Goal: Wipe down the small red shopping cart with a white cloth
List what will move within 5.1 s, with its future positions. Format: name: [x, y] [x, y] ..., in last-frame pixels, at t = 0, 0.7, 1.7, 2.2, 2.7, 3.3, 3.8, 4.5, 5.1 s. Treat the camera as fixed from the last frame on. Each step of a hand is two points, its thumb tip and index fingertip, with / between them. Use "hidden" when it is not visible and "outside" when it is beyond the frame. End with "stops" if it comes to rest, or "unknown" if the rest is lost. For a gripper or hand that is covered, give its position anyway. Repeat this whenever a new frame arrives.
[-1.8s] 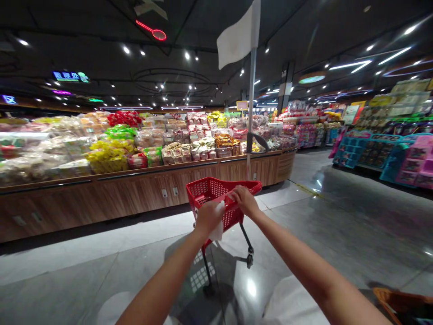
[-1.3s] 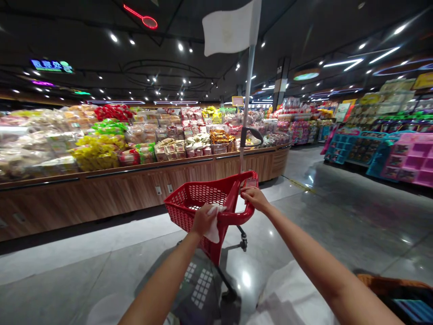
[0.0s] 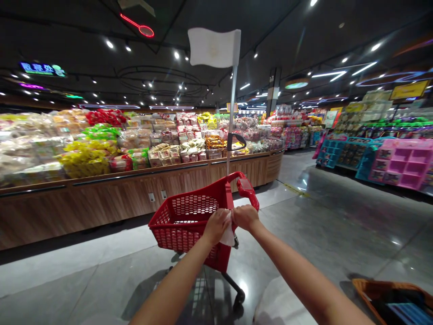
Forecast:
small red shopping cart: [202, 221] [200, 219] [199, 221] [196, 222] [197, 223] [200, 223] [203, 222] [211, 221] [213, 217]
white cloth: [227, 230] [221, 231] [223, 228] [224, 229] [182, 241] [188, 242] [202, 238] [194, 251] [187, 252]
left hand: [230, 218]/[232, 212] [226, 222]/[224, 214] [222, 221]/[226, 213] [221, 219]/[224, 213] [186, 231]/[188, 227] [187, 237]/[190, 226] [206, 232]/[203, 221] [198, 241]/[195, 233] [184, 254]/[191, 244]
right hand: [233, 212]/[237, 215] [236, 206]/[241, 211] [233, 206]/[237, 209] [231, 205]/[236, 209] [232, 204]/[237, 208] [236, 205]/[241, 208] [222, 215]/[217, 212] [221, 220]/[222, 219] [220, 219]/[222, 216]

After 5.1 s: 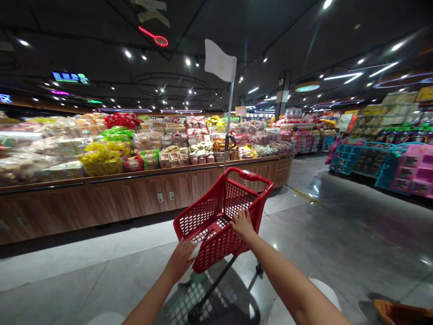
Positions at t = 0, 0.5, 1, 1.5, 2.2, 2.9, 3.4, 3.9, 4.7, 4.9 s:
small red shopping cart: [221, 221] [227, 220] [230, 215] [222, 213] [208, 216] [208, 217] [209, 217] [214, 220] [214, 223] [212, 224]
white cloth: [194, 255] [205, 251] [201, 249] [227, 250] [214, 257] [208, 260] [210, 253] [200, 242] [187, 225] [184, 221]
left hand: [191, 257]/[198, 247] [206, 254]/[211, 246] [203, 247]/[206, 239] [229, 247]/[228, 240] [219, 252]/[218, 243] [212, 255]/[212, 247] [210, 257]/[210, 249] unknown
right hand: [228, 224]/[230, 221] [231, 233]/[227, 235] [219, 256]/[220, 250] [234, 241]/[233, 243] [219, 245]/[220, 248] [218, 247]/[219, 250] [218, 248]/[218, 250] [231, 245]/[230, 250] [237, 251]/[234, 263] [241, 242]/[242, 256]

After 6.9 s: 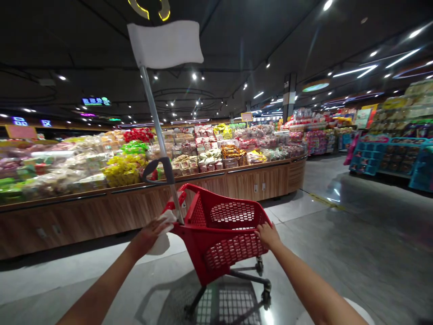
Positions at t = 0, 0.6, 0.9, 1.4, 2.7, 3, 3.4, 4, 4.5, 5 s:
small red shopping cart: [220, 232] [226, 224] [230, 224] [230, 223] [231, 221] [229, 220] [226, 220] [230, 221] [225, 223] [222, 225]
white cloth: [161, 235] [184, 236] [193, 224] [213, 221] [222, 222] [220, 225] [192, 225] [218, 247] [220, 237] [218, 218]
left hand: [162, 230]/[173, 225] [193, 224]/[198, 220] [195, 212]/[203, 210] [216, 212]/[220, 205] [226, 213]/[229, 211] [225, 204]/[224, 208] [197, 207]/[195, 211] [223, 222]/[225, 224] [216, 221]/[220, 222] [217, 208]/[220, 206]
right hand: [254, 231]/[255, 229] [201, 221]/[203, 217] [221, 223]/[225, 224] [241, 214]/[249, 198] [243, 215]/[244, 219] [239, 214]/[241, 218] [238, 215]/[240, 218] [255, 201]/[253, 206] [243, 218]/[247, 229] [236, 226]/[240, 230]

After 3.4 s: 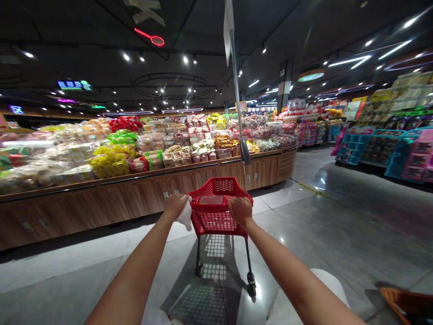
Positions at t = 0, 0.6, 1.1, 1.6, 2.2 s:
small red shopping cart: [218, 209] [222, 210] [217, 211] [214, 213] [212, 215]
white cloth: [185, 214] [210, 233] [213, 225] [210, 207] [211, 228]
left hand: [189, 197]/[188, 201] [215, 210]/[217, 212] [209, 210]/[212, 211] [209, 198]/[213, 196] [219, 221]/[219, 216]
right hand: [229, 203]/[231, 207] [246, 190]/[244, 195] [234, 206]/[238, 216] [227, 213]/[231, 217] [243, 210]/[246, 216]

